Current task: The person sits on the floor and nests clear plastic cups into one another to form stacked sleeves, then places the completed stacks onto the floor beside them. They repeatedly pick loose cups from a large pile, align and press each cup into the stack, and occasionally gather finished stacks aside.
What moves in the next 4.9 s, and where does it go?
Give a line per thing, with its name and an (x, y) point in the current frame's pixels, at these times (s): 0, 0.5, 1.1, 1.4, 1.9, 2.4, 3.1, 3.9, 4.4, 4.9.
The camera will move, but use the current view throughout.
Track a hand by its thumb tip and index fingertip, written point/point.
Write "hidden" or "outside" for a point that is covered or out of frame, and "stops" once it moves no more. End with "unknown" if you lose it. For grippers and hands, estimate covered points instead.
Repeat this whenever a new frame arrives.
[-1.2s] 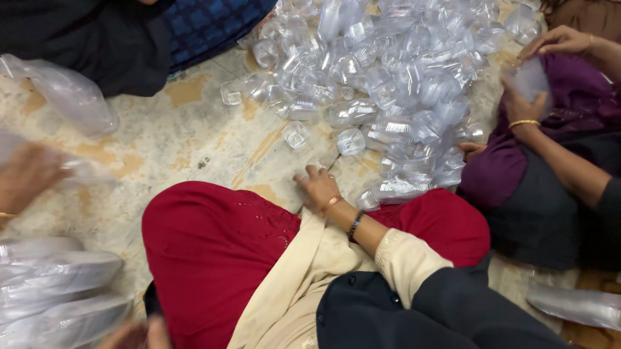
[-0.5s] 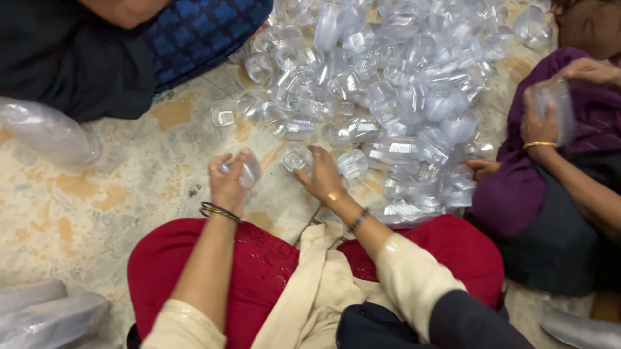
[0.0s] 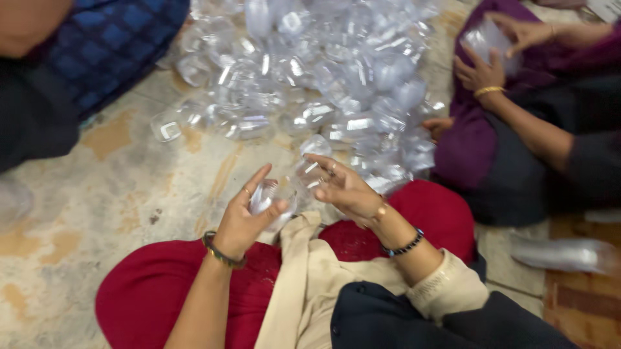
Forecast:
growing stack of clear plastic cups: (270, 199) (325, 295) (317, 328) (210, 188) (232, 175) (278, 207) (331, 295) (316, 307) (238, 180) (262, 191)
short stack of clear cups: (316, 147) (316, 147) (316, 147) (316, 147) (313, 153) (314, 185) hidden hidden hidden hidden
left hand: (284, 204)/(269, 167) (319, 329)/(315, 246) (313, 334)/(316, 270) (202, 170)/(200, 161) (244, 164)/(224, 157) (296, 210)/(281, 177) (330, 278)/(323, 250) (314, 277)/(303, 233) (213, 154)/(226, 158) (263, 164)/(247, 166)
right hand: (317, 194)/(308, 158) (366, 348)/(363, 243) (342, 338)/(326, 268) (299, 187)/(296, 178) (310, 163)/(314, 160) (318, 202)/(321, 201) (370, 292)/(347, 284) (321, 304)/(314, 280) (288, 118)/(302, 109) (300, 118)/(320, 89)

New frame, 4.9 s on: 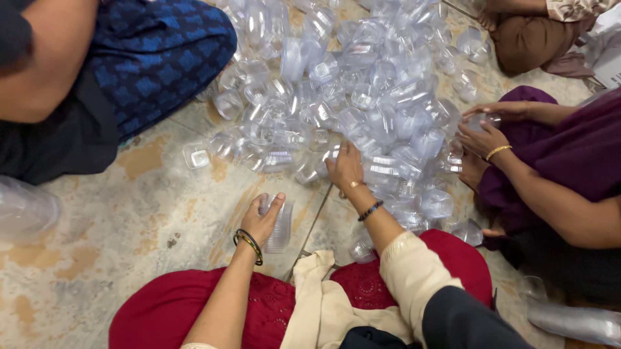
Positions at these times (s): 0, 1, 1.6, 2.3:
growing stack of clear plastic cups: (277, 223) (281, 231) (295, 237) (253, 192)
ribbed stack of clear cups: (327, 158) (320, 156) (314, 210) hidden
clear plastic cup: (307, 173) (307, 173) (307, 173) (295, 200)
left hand: (281, 197)/(264, 196) (294, 210)/(281, 198) (306, 222)/(301, 203) (242, 184)/(245, 173)
right hand: (321, 156)/(342, 131) (313, 161)/(321, 161) (310, 229)/(316, 215) (296, 218)/(289, 211)

